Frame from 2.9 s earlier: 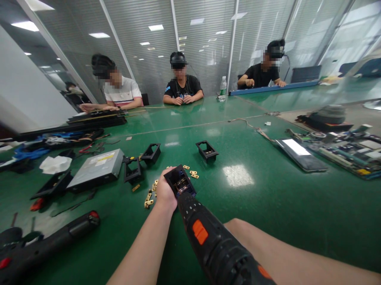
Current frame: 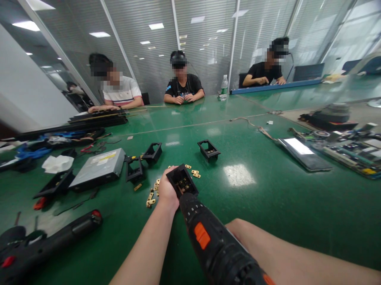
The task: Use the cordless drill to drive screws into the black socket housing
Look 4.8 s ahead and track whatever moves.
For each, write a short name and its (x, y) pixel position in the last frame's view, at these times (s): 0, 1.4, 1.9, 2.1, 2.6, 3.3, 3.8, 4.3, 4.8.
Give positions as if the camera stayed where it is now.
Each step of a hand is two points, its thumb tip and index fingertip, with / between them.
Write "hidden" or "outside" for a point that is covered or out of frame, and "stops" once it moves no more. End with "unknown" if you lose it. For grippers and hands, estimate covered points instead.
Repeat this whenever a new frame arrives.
right hand: outside/(252, 276) outside/(259, 274) outside/(259, 280) outside/(262, 274) outside/(257, 277) outside/(253, 279) outside/(251, 279) outside/(258, 278) outside/(252, 277)

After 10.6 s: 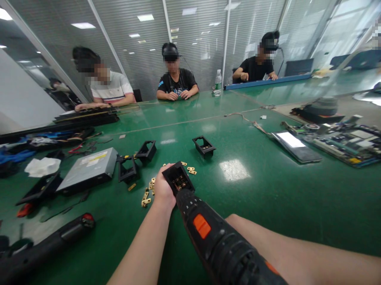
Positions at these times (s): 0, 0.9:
right hand: outside/(247, 284) outside/(213, 258)

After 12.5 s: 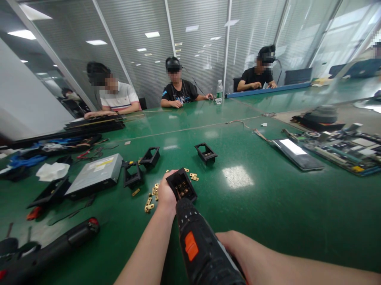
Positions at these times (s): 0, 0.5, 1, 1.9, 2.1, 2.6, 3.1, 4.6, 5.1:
black and orange cordless drill: hidden (203, 249) (224, 243) (233, 218) (228, 216) (236, 229) (232, 246) hidden hidden
black socket housing with brass terminals: (182, 186) (179, 187) (174, 188) (177, 184) (178, 183) (177, 185) (180, 188) (185, 188) (186, 190)
left hand: (183, 167)/(188, 167) (181, 168)/(184, 171) (179, 170)/(180, 172) (181, 168)/(185, 168) (181, 167)/(185, 168) (181, 168)/(185, 171) (185, 168)/(189, 171) stops

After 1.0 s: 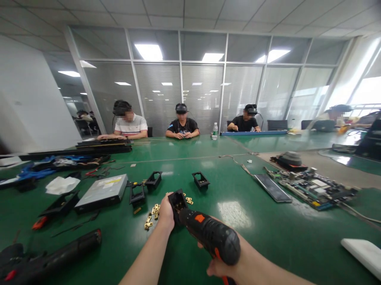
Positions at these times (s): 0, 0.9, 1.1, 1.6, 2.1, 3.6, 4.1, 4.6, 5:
black and orange cordless drill: (212, 236) (219, 221) (217, 224) (221, 231) (217, 241) hidden hidden (213, 251) (208, 253)
black socket housing with brass terminals: (177, 204) (180, 201) (181, 200) (180, 202) (182, 204) stops
left hand: (183, 189)/(183, 192) (184, 188)/(187, 188) (185, 188)/(187, 189) (185, 188)/(187, 191) stops
right hand: (225, 274)/(208, 224) (224, 258)/(209, 232) (211, 239)/(200, 236) (224, 255)/(201, 232) outside/(223, 272) unknown

